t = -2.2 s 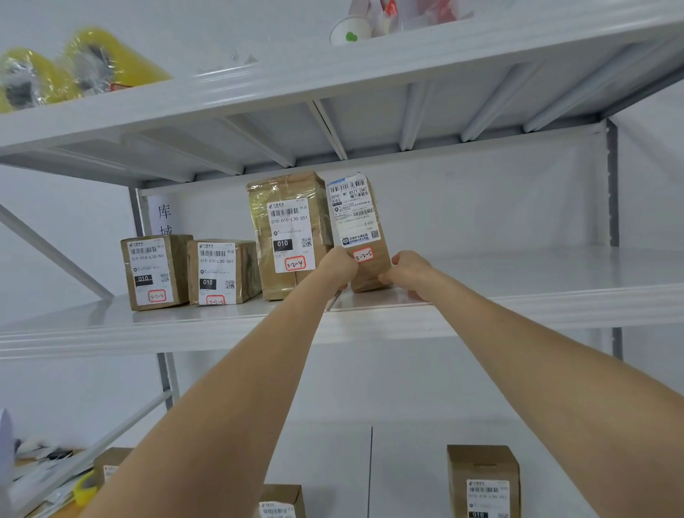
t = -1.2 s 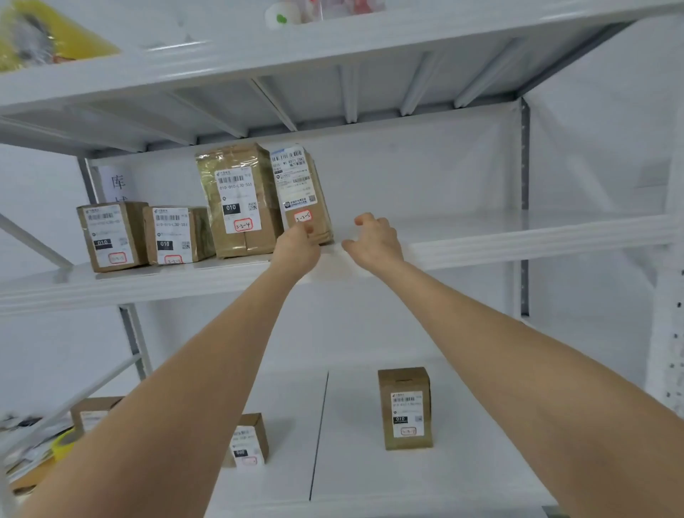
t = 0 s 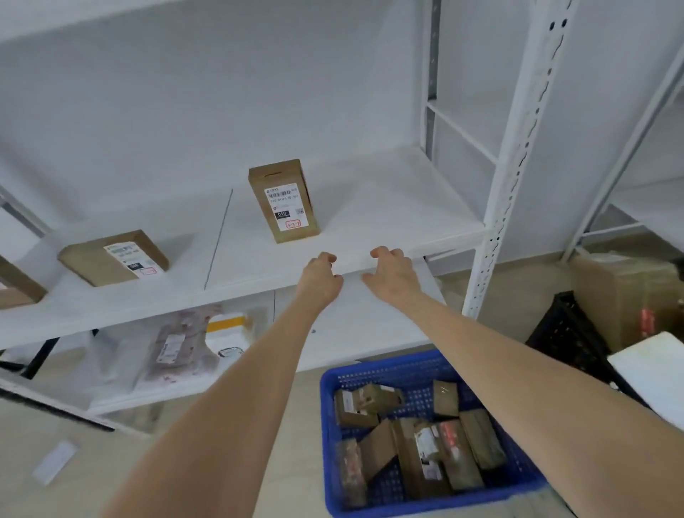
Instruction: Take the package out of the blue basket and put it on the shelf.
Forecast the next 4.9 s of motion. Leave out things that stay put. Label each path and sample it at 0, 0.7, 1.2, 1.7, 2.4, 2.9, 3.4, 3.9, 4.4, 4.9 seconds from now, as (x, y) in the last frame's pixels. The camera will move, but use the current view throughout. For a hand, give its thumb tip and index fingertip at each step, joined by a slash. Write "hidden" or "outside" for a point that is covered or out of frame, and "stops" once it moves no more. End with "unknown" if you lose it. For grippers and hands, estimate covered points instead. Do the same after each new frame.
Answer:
glossy taped box with 010 label: (379, 398) (379, 398) (381, 396) (387, 408) (380, 361) (372, 264) (322, 216) (294, 201) (280, 205) (270, 193)
left hand: (333, 276)/(331, 258) (378, 361)/(374, 349) (371, 399)/(365, 387) (374, 395)/(382, 399) (375, 359)/(371, 368) (365, 261)/(358, 266) (298, 202)/(305, 202) (264, 194)/(261, 213) (250, 190)/(245, 195) (229, 179)/(233, 202)
right hand: (368, 272)/(375, 251) (402, 349)/(404, 335) (388, 397)/(387, 395) (384, 391)/(386, 402) (392, 367)/(388, 364) (391, 276)/(382, 271) (331, 193)/(339, 212) (313, 191)/(314, 192) (307, 167)/(323, 189) (306, 167)/(322, 189)

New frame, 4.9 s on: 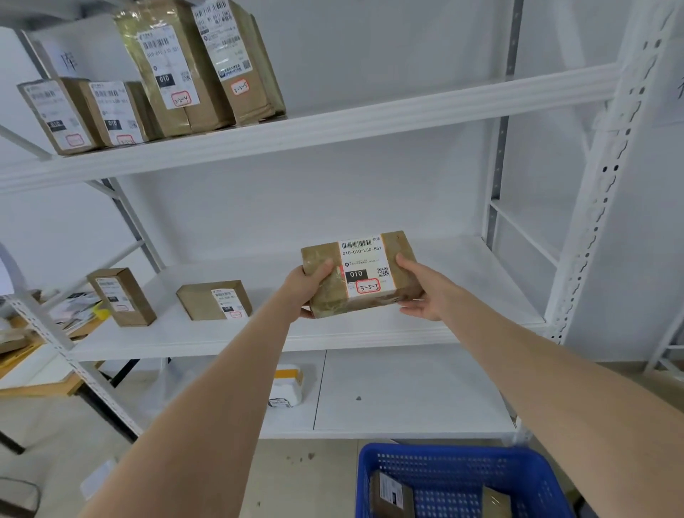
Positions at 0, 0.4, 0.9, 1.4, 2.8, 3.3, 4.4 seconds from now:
glossy taped box with 010 label: (360, 273) (361, 277) (366, 270) (323, 229) (155, 289) (125, 287) (111, 280)
left hand: (333, 260)/(330, 275) (321, 253)/(322, 276) (318, 246)/(323, 255) (274, 227)/(270, 211) (114, 279)/(125, 290) (87, 276)/(99, 287) (75, 266)/(91, 272)
right hand: (390, 258)/(398, 274) (394, 265)/(399, 274) (404, 267)/(407, 270) (362, 228)/(367, 223) (177, 281)/(193, 283) (143, 285)/(159, 286) (122, 278)/(136, 277)

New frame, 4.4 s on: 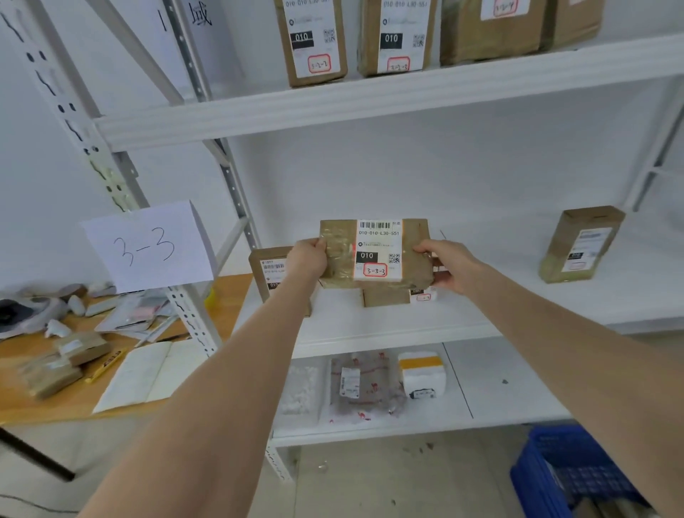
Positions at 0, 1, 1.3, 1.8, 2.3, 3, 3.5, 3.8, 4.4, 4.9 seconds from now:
glossy taped box with 010 label: (375, 254) (457, 256) (476, 271) (485, 286) (487, 286) (480, 283) (478, 276) stops
left hand: (319, 238)/(326, 246) (415, 256)/(426, 250) (441, 271)/(443, 267) (462, 291)/(454, 288) (459, 289)/(459, 289) (458, 293)/(451, 290) (457, 289)/(452, 285) (457, 285)/(452, 283) (457, 283)/(452, 282) (461, 291)/(456, 290)
right hand: (412, 250)/(413, 250) (501, 249)/(499, 242) (518, 266)/(513, 259) (510, 288)/(518, 280) (518, 285)/(516, 279) (527, 287)/(517, 285) (522, 279)/(513, 277) (521, 275)/(512, 275) (518, 281)/(512, 276) (523, 288)/(518, 279)

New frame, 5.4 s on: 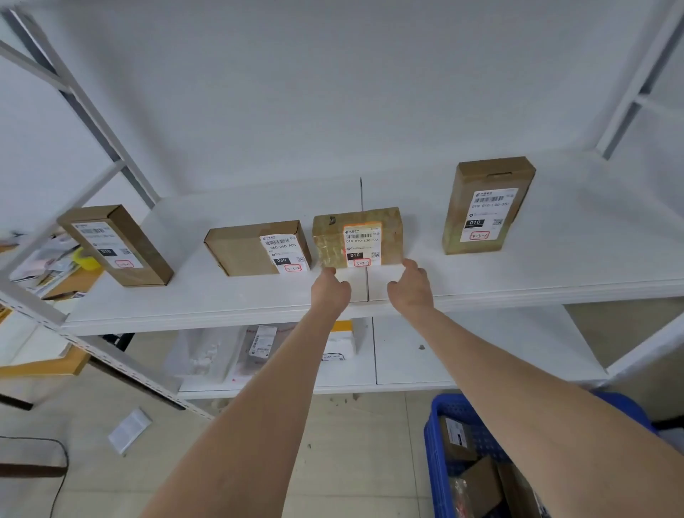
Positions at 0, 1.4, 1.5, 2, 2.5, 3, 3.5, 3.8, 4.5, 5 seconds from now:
flat cardboard box with 060 label: (457, 438) (457, 438) (457, 438) (457, 438) (470, 439) (456, 437) (467, 439) (502, 421) (629, 329) outside
left hand: (340, 284)/(331, 268) outside/(653, 397) outside/(657, 405) (605, 441)/(583, 419) (490, 441)/(471, 427) (460, 435)/(446, 418) (485, 445)/(464, 438) (511, 416)/(489, 404) outside/(626, 294) outside
right hand: (396, 282)/(406, 259) outside outside (644, 445)/(636, 419) (514, 450)/(511, 430) (486, 457)/(475, 443) (496, 458)/(484, 453) (534, 433)/(540, 421) outside outside

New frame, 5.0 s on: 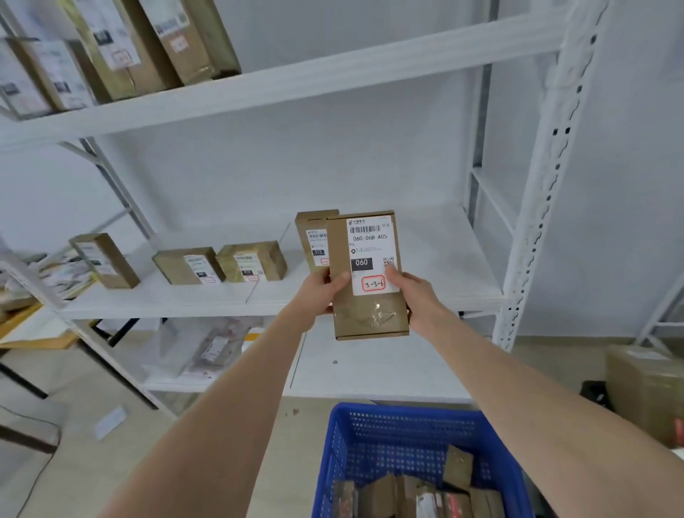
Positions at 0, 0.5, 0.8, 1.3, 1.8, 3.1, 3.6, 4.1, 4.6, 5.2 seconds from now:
flat cardboard box with 060 label: (368, 274) (272, 270) (225, 271) (160, 275) (119, 259) (135, 268) (179, 273) (247, 266) (269, 249) (279, 253)
left hand: (348, 272)/(347, 271) (248, 265)/(258, 265) (205, 267)/(218, 267) (134, 274)/(149, 271) (98, 257)/(114, 253) (122, 265)/(138, 260) (167, 272)/(181, 265) (226, 270)/(239, 261) (248, 260)/(259, 249) (264, 271)/(267, 265)
right hand: (383, 269)/(379, 276) (287, 266)/(290, 271) (243, 269)/(244, 273) (176, 271)/(181, 273) (132, 258)/(139, 258) (149, 275)/(156, 267) (194, 284)/(207, 274) (265, 276)/(272, 268) (288, 260)/(297, 246) (301, 275)/(306, 275)

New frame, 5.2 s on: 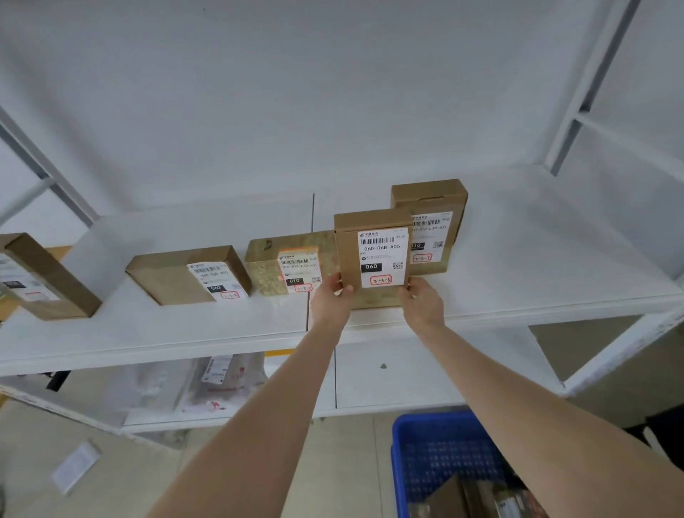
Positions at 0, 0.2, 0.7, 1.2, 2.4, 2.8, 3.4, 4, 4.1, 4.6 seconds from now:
flat cardboard box with 060 label: (373, 257) (372, 257) (369, 253) (368, 250) (357, 249) stops
small cardboard box with white label: (511, 506) (511, 506) (511, 506) (511, 506) (511, 506) (511, 506) (511, 506) (512, 513) (507, 494) (530, 416)
left hand: (347, 287)/(345, 274) (355, 297)/(347, 287) (347, 303)/(346, 293) (349, 303)/(345, 286) (442, 331)/(438, 322) (553, 401)/(544, 390) (508, 493)/(492, 484) (495, 508)/(476, 501) (499, 491)/(483, 489) (523, 430)/(502, 403)
right hand: (403, 286)/(403, 284) (404, 295)/(402, 291) (407, 302)/(399, 287) (405, 300)/(397, 285) (515, 329)/(516, 305) (623, 393)/(614, 369) (535, 486)/(537, 469) (502, 511)/(512, 499) (497, 494)/(505, 485) (534, 402)/(527, 399)

